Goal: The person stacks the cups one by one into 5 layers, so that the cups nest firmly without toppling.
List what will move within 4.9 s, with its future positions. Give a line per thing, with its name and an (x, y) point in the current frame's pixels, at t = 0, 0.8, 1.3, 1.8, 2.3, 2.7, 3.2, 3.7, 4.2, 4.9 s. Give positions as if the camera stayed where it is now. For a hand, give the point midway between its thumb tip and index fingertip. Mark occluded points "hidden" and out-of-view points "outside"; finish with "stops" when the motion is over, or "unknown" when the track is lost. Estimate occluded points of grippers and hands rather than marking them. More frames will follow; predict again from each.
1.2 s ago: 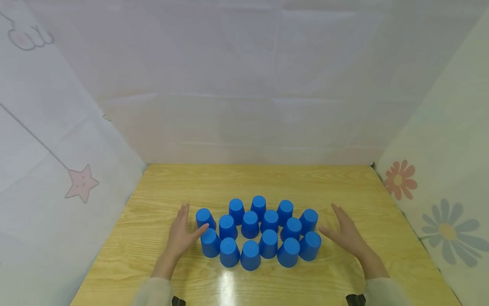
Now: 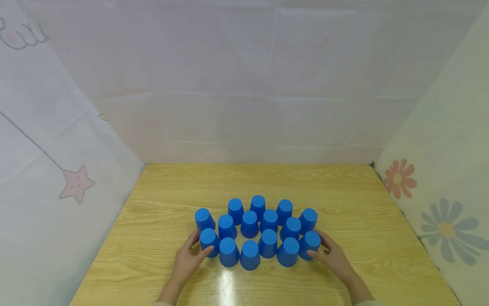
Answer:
blue plastic cup: (309, 245) (309, 245) (311, 246) (323, 248) (339, 235) (338, 213) (323, 194) (304, 185) (293, 181) (284, 178)
right hand: (305, 239) (303, 239) (304, 239) (319, 240) (336, 227) (334, 208) (318, 189) (300, 180) (288, 175) (279, 173)

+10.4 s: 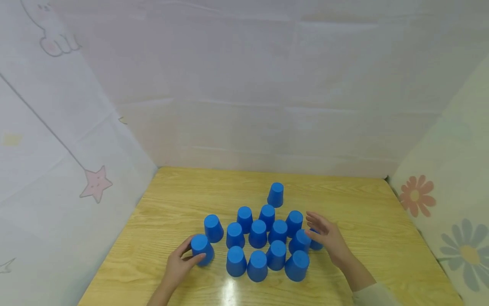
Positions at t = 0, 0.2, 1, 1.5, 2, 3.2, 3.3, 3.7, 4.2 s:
blue plastic cup: (202, 249) (198, 244) (195, 222) (200, 201) (214, 193) (241, 182) (243, 182) (248, 182) (251, 182)
left hand: (195, 244) (192, 239) (186, 218) (192, 197) (206, 188) (236, 176) (237, 176) (243, 177) (246, 176)
right hand: (300, 222) (302, 230) (306, 246) (302, 252) (298, 257) (290, 260) stops

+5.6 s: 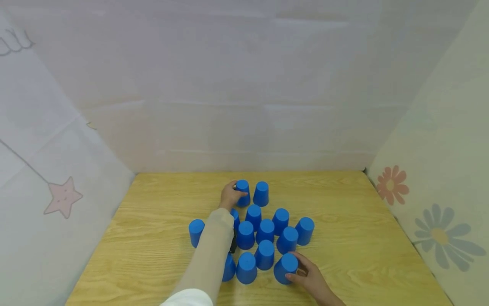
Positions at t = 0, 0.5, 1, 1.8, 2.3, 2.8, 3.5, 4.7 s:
blue plastic cup: (286, 269) (286, 269) (286, 269) (286, 270) (287, 270) (291, 269) (292, 261) (295, 217)
left hand: (236, 187) (237, 188) (238, 188) (236, 188) (232, 184) (225, 182) (206, 192) (208, 242)
right hand: (280, 262) (281, 262) (280, 262) (280, 263) (280, 264) (285, 262) (287, 253) (294, 211)

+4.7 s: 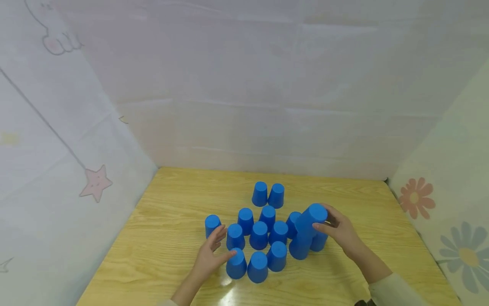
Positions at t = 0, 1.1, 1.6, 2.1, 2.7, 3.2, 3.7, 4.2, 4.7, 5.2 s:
blue plastic cup: (311, 220) (311, 198) (306, 195) (301, 195) (298, 197) (297, 199) stops
left hand: (224, 237) (227, 254) (231, 255) (232, 256) (231, 257) stops
right hand: (310, 214) (305, 192) (301, 189) (297, 189) (294, 191) stops

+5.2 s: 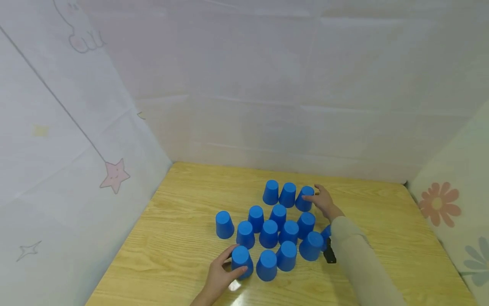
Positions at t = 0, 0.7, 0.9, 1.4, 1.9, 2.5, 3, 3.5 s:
blue plastic cup: (242, 262) (241, 252) (240, 246) (244, 230) (242, 210) (244, 192) (246, 186) (250, 186)
left hand: (237, 255) (235, 244) (235, 238) (240, 225) (238, 204) (240, 186) (242, 179) (246, 180)
right hand: (303, 191) (311, 190) (313, 194) (320, 201) (317, 207) (314, 213) (311, 220) (303, 232)

